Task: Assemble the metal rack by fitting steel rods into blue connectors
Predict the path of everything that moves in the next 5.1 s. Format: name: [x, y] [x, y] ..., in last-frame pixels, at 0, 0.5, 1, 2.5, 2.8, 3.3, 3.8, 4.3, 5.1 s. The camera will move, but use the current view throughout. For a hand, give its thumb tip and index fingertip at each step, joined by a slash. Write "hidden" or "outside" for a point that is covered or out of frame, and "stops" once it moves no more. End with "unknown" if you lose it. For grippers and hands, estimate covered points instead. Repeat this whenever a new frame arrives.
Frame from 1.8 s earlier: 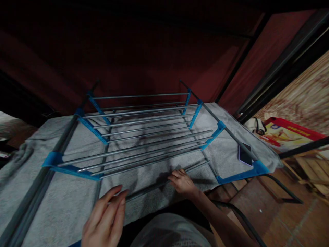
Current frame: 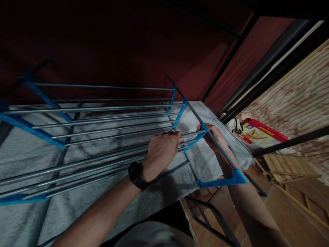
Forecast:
metal rack with blue connectors: [126, 129] [125, 129] [124, 129] [124, 133] [125, 132] [125, 133] [124, 134] stops
steel rod: [131, 192] [131, 192] [131, 192] [123, 216] [125, 227] [123, 226] [121, 225] [121, 228] [120, 231]
steel rod: [116, 153] [115, 154] [114, 153] [109, 159] stops
left hand: [180, 140]/[177, 142] [177, 142]/[175, 144] [176, 142]/[174, 145] [133, 213]/[145, 201] [135, 222]/[142, 213] [137, 221]/[144, 212] stops

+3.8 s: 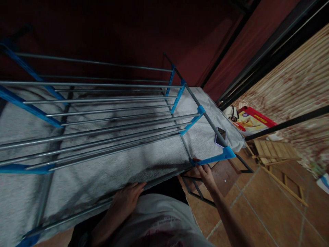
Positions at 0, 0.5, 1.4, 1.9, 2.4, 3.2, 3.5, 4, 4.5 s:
metal rack with blue connectors: [122, 115] [123, 117] [123, 117] [123, 117] [123, 117] [121, 119] [122, 122] stops
steel rod: [126, 192] [126, 194] [125, 196] [125, 196] [124, 196] [124, 195] [136, 193] [137, 194] [142, 190]
left hand: [139, 190]/[146, 185] [140, 190]/[146, 184] [141, 190]/[147, 185] [141, 189]/[147, 185] [141, 189]/[147, 185] [143, 189]/[148, 187] [146, 193]/[148, 192] [146, 194]/[148, 191] outside
right hand: [198, 165]/[194, 160] [198, 164]/[194, 160] [198, 164]/[194, 159] [198, 164]/[194, 159] [198, 164]/[194, 160] [198, 165]/[195, 160] [199, 174]/[200, 170] [155, 190]/[147, 184] [150, 192]/[144, 189]

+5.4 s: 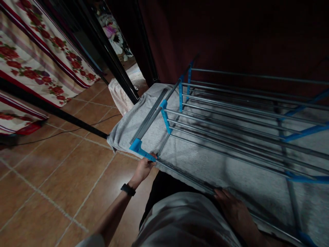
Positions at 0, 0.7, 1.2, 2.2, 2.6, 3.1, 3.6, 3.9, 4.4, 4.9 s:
metal rack with blue connectors: [226, 123] [225, 124] [225, 124] [224, 123] [224, 123] [223, 124] [221, 122] stops
steel rod: [216, 191] [215, 192] [215, 192] [215, 189] [214, 190] [214, 189] [208, 183] stops
left hand: [155, 163]/[156, 160] [155, 163]/[157, 159] [156, 163]/[158, 159] [156, 162]/[158, 159] [156, 163]/[158, 159] [158, 163]/[158, 160] [154, 162]/[157, 157] [155, 142]/[157, 140] [171, 136]/[173, 132] unknown
right hand: [218, 200]/[212, 193] [217, 200]/[213, 193] [218, 199]/[213, 193] [219, 197]/[215, 193] [219, 198]/[215, 194] [219, 196]/[215, 194] [215, 176]/[211, 174] [204, 159]/[200, 152] [194, 146]/[191, 142] [197, 146]/[191, 140]

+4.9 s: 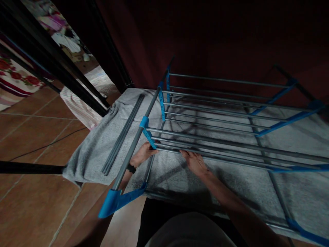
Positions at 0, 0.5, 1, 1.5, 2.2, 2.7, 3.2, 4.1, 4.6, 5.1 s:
steel rod: hidden hidden hidden hidden hidden hidden hidden [126, 130] [113, 127] [93, 123]
right hand: [188, 157]/[180, 152] [186, 156]/[180, 151] [187, 157]/[180, 151] [194, 159]/[195, 154] [199, 157]/[198, 155] [199, 157]/[199, 155] [199, 158]/[199, 155] [209, 172]/[202, 166] stops

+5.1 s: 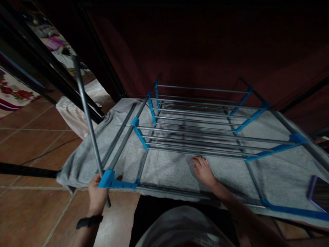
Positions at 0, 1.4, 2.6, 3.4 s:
steel rod: [90, 127] [197, 190] [185, 170] [197, 175]
left hand: [112, 173]/[109, 178] [178, 194]/[177, 194] [176, 172]/[179, 169] [185, 177]/[187, 172]
right hand: [197, 166]/[190, 162] [240, 177]/[237, 173] unknown

